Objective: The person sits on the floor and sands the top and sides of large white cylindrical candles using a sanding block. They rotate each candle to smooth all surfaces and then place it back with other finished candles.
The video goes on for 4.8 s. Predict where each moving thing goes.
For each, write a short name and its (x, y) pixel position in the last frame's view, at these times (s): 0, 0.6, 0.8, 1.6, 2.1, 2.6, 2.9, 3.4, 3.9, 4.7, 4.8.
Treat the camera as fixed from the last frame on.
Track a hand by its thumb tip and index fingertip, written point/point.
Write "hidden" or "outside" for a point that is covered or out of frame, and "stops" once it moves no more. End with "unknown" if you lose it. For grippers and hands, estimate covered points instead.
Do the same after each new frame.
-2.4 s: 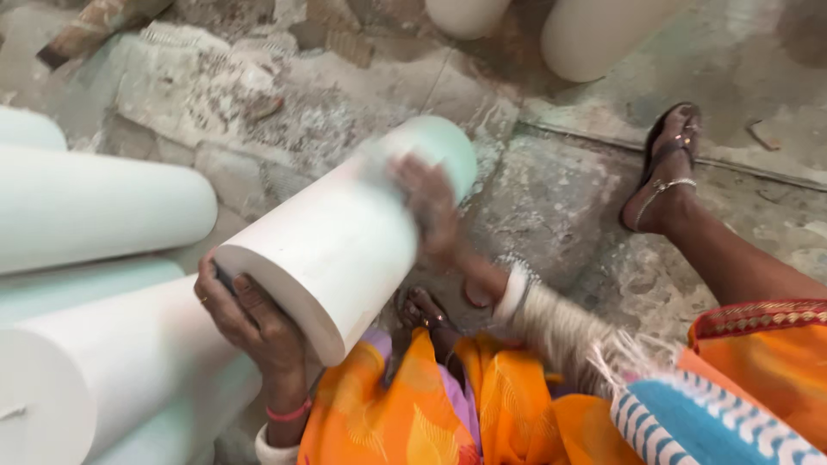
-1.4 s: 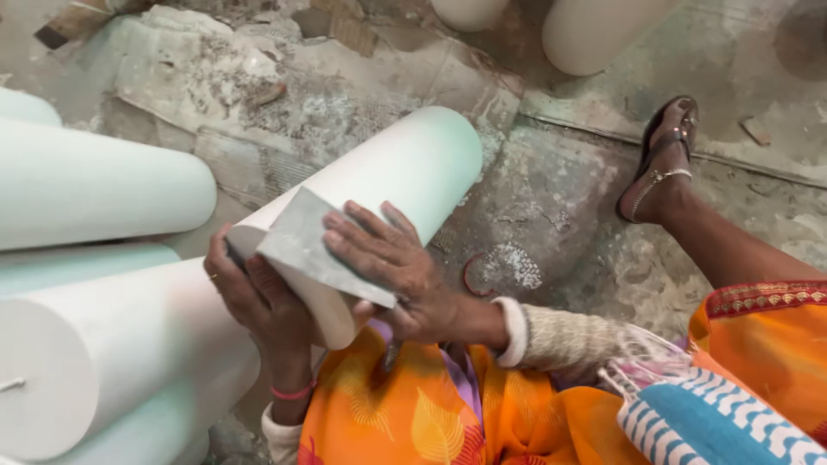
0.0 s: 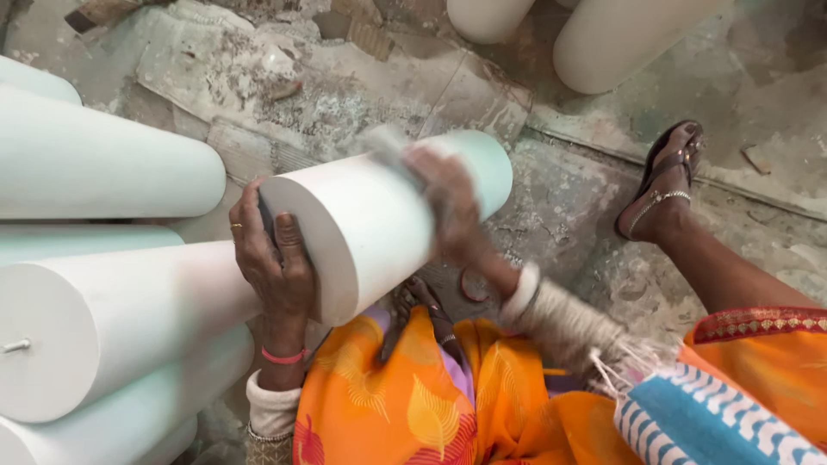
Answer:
large white cylindrical candle: (381, 222) (381, 187) (391, 199) (385, 204) (405, 221) (408, 230) (402, 234) (430, 184) (494, 98) (469, 159) (473, 168)
grey sandpaper sheet: (401, 161) (388, 225) (347, 147) (467, 133) (362, 154) (507, 200) (519, 177) (551, 113) outside (695, 54) (781, 42)
left hand: (285, 212)/(263, 180) (291, 171)/(267, 149) (303, 169)/(276, 143) (295, 181)/(266, 158) (310, 184)/(292, 159) (300, 205)/(277, 188) (276, 231)/(265, 219) (293, 222)/(312, 205) (384, 179)/(391, 164) (399, 156)/(383, 102) (405, 161)/(391, 101)
right hand: (430, 202)/(405, 176) (395, 261)/(393, 201) (394, 200)/(372, 154) (463, 120)/(460, 136) (398, 166)/(384, 136) (471, 161)/(479, 178) (472, 232)/(460, 208) (521, 185)/(512, 148) (565, 46)/outside (680, 107)/(645, 121) (738, 89)/(710, 103)

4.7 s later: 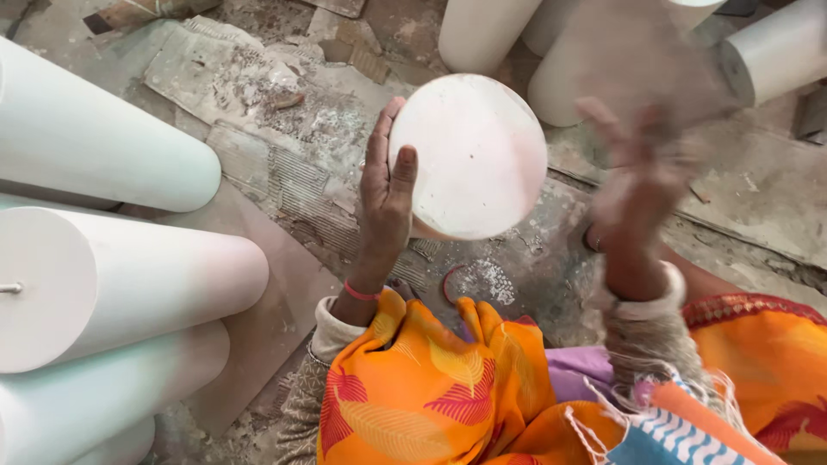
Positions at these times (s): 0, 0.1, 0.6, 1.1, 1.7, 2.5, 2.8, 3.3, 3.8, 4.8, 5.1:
large white cylindrical candle: (465, 161) (470, 167) (459, 158) (476, 142) (460, 152) (467, 152) (460, 163) (464, 160) (469, 159) (477, 154) (477, 155)
grey sandpaper sheet: (653, 71) (715, 64) (482, 142) (519, 144) (506, 69) (483, 197) (465, 52) (469, 46) (511, 62) (508, 224) (628, 120)
left hand: (404, 153)/(390, 109) (411, 155)/(399, 106) (413, 133)/(406, 91) (426, 100)/(424, 72) (418, 98)/(421, 66) (402, 95)/(412, 77) (398, 100)/(414, 81) (401, 98)/(417, 79) (407, 104)/(419, 83) (408, 99)/(413, 68) (444, 107)/(433, 64)
right hand: (643, 113)/(616, 126) (687, 100)/(666, 110) (463, 197)/(455, 140) (508, 200)/(503, 135) (501, 133)/(499, 79) (485, 240)/(474, 179) (451, 111)/(452, 52) (459, 90)/(459, 37) (507, 114)/(505, 60) (528, 266)/(511, 226) (701, 138)/(632, 113)

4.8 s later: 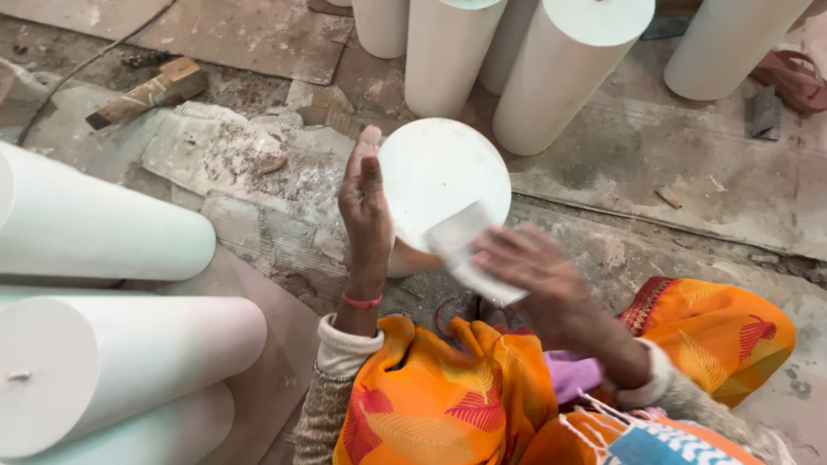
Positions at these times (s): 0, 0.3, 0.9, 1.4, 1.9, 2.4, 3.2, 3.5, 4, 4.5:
large white cylindrical candle: (439, 194) (438, 195) (440, 197) (429, 190) (430, 181) (416, 201) (400, 207) (401, 201) (401, 192) (411, 196)
grey sandpaper sheet: (476, 253) (564, 149) (399, 128) (375, 133) (450, 183) (427, 155) (366, 168) (377, 221) (345, 180) (415, 234)
left hand: (369, 155)/(373, 127) (399, 159)/(389, 123) (393, 159)/(395, 123) (418, 198)/(403, 177) (444, 224)/(431, 197) (405, 185)/(427, 144) (370, 207)/(382, 166) (353, 259)/(383, 211) (332, 233)/(363, 188) (390, 267)/(411, 227)
right hand: (501, 290)/(477, 255) (627, 158)/(568, 142) (483, 126)/(475, 102) (463, 123)/(445, 121) (475, 121)/(453, 116) (467, 135)/(445, 130) (447, 144)/(428, 134) (448, 139)/(433, 130) (455, 137)/(444, 121) (457, 146)/(445, 127)

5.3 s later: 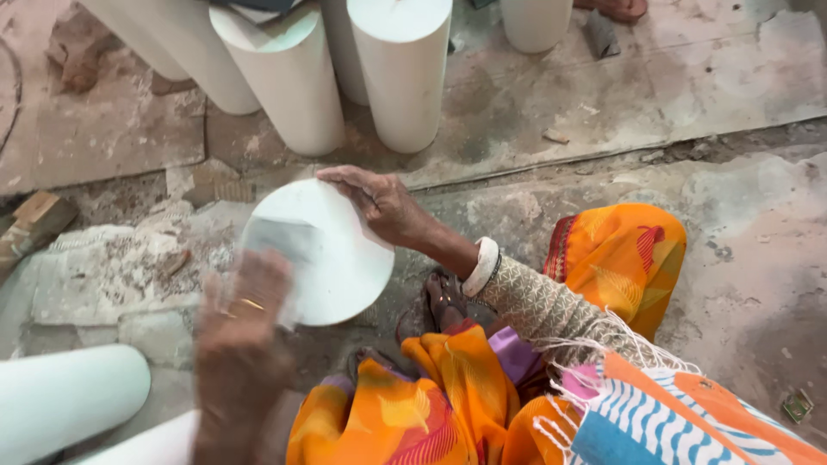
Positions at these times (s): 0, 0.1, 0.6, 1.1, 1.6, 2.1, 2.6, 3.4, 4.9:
large white cylindrical candle: (319, 252) (322, 252) (341, 256) (337, 260) (325, 262) (337, 262) (329, 261) (321, 248) (324, 253)
grey sandpaper sheet: (278, 261) (230, 252) (272, 252) (346, 254) (255, 222) (305, 244) (305, 242) (299, 224) (363, 210)
left hand: (310, 312)/(284, 260) (277, 290)/(258, 245) (279, 304)/(282, 247) (334, 295)/(346, 252) (273, 276)/(276, 225) (310, 293)/(324, 251) (312, 284)/(319, 261) (272, 270)/(242, 231) (262, 284)/(240, 238)
right hand: (342, 187)/(321, 171) (343, 188)/(323, 173) (352, 190)/(330, 175) (351, 195)/(331, 182) (350, 194)/(331, 182) (356, 192)/(341, 173) (329, 288)/(292, 232) (320, 259)/(283, 228) (356, 244)/(328, 205)

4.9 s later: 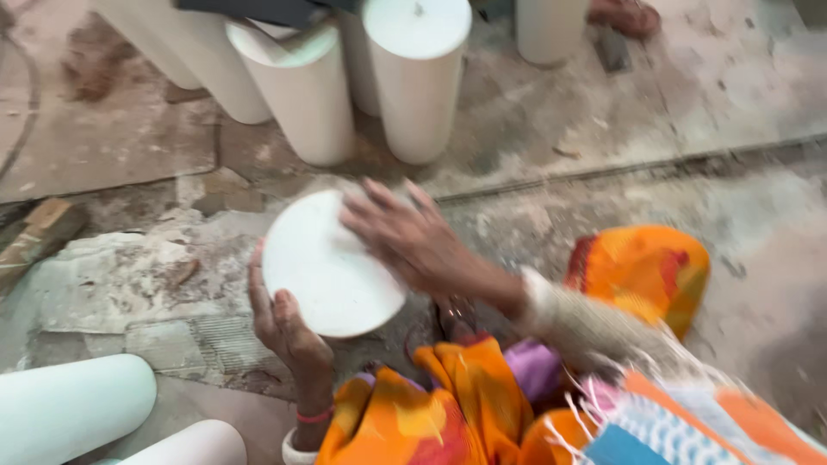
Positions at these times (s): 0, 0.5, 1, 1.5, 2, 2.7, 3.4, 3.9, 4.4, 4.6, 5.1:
large white cylindrical candle: (336, 264) (329, 262) (326, 276) (329, 278) (325, 278) (341, 269) (341, 266) (341, 262) (327, 240) (309, 222) (351, 240)
grey sandpaper sheet: (375, 222) (379, 256) (390, 300) (382, 308) (341, 304) (400, 288) (378, 240) (387, 260) (374, 172) (329, 168) (310, 179)
left hand: (275, 294)/(255, 248) (272, 295)/(255, 254) (263, 310)/(248, 264) (264, 309)/(249, 266) (258, 312)/(245, 267) (270, 305)/(258, 261) (277, 300)/(260, 255) (309, 281)/(285, 245) (359, 234)/(264, 227) (277, 207)/(239, 193) (310, 193)/(287, 177)
right hand: (367, 255)/(341, 217) (391, 282)/(360, 255) (396, 326)/(362, 295) (385, 346)/(352, 313) (360, 347)/(317, 315) (404, 304)/(368, 280) (394, 265)/(365, 231) (409, 280)/(373, 250) (341, 174)/(320, 150) (340, 201)/(321, 179) (336, 217)/(320, 198)

